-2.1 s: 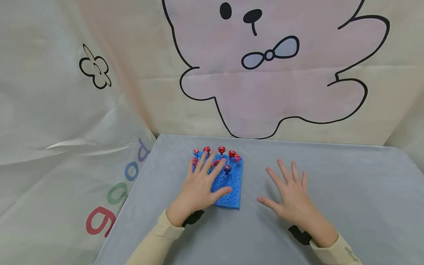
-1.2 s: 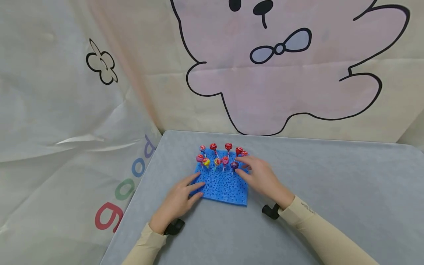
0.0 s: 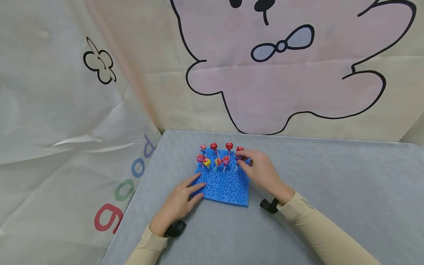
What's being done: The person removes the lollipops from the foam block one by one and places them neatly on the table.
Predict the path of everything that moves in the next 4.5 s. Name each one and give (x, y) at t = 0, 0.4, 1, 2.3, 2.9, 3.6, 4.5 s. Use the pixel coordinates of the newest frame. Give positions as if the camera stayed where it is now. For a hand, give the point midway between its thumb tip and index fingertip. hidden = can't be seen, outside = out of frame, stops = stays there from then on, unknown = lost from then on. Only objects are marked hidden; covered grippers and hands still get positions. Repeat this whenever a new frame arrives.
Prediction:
purple lollipop: (239, 159) (254, 155) (268, 156) (259, 160) stops
right hand: (240, 160) (255, 154) (270, 155) (260, 158) (260, 157) (263, 142) (249, 154)

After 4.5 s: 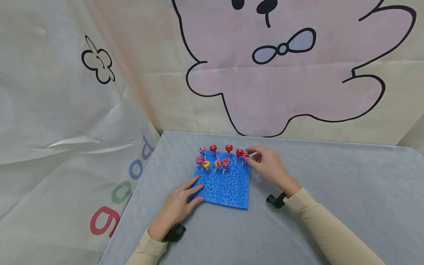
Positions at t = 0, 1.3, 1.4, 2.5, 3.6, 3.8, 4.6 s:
pink lollipop: (246, 157) (248, 151) (250, 151) (278, 153) (271, 162) stops
right hand: (249, 156) (249, 152) (252, 150) (281, 151) (273, 159) (273, 160) (276, 147)

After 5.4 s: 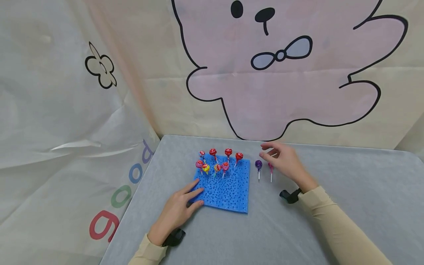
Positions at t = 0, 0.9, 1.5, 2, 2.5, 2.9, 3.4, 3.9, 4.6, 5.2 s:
red lollipop: (239, 157) (239, 156) (236, 156) (237, 153) (239, 153) (252, 153) (273, 156) (288, 159) (290, 161) (285, 165)
right hand: (264, 151) (241, 156) (237, 155) (239, 152) (241, 151) (255, 152) (275, 154) (291, 157) (292, 158) (286, 163)

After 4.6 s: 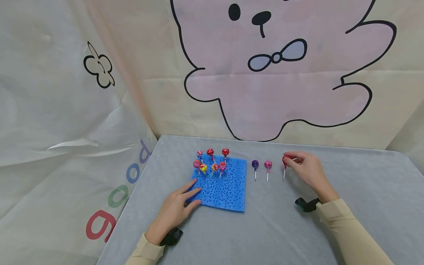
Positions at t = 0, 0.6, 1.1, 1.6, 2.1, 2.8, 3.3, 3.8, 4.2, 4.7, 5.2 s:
red lollipop: (286, 160) (281, 164) stops
right hand: (288, 158) (282, 162) (281, 164) (281, 158) (281, 145) (272, 151) (259, 159) (241, 164) (228, 166) (222, 166) (222, 163)

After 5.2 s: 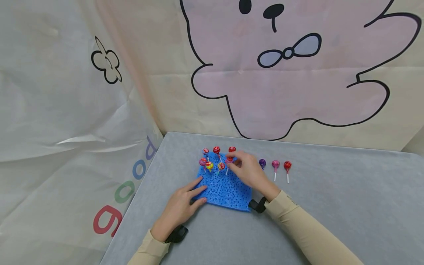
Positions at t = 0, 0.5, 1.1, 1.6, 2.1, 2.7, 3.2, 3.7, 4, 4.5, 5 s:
pink lollipop: (230, 160) (233, 160) (248, 160) (267, 161) (287, 162) (303, 163) (309, 165) (305, 164) (303, 165) stops
right hand: (229, 161) (232, 160) (248, 160) (267, 161) (288, 162) (305, 162) (311, 164) (304, 162) stops

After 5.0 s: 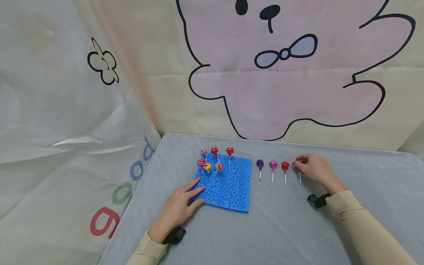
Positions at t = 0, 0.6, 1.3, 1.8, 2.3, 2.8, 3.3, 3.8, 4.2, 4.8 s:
right hand: (299, 163) (296, 152) (288, 149) (269, 151) (249, 151) (233, 151) (227, 154) (227, 154) (227, 150) (237, 151)

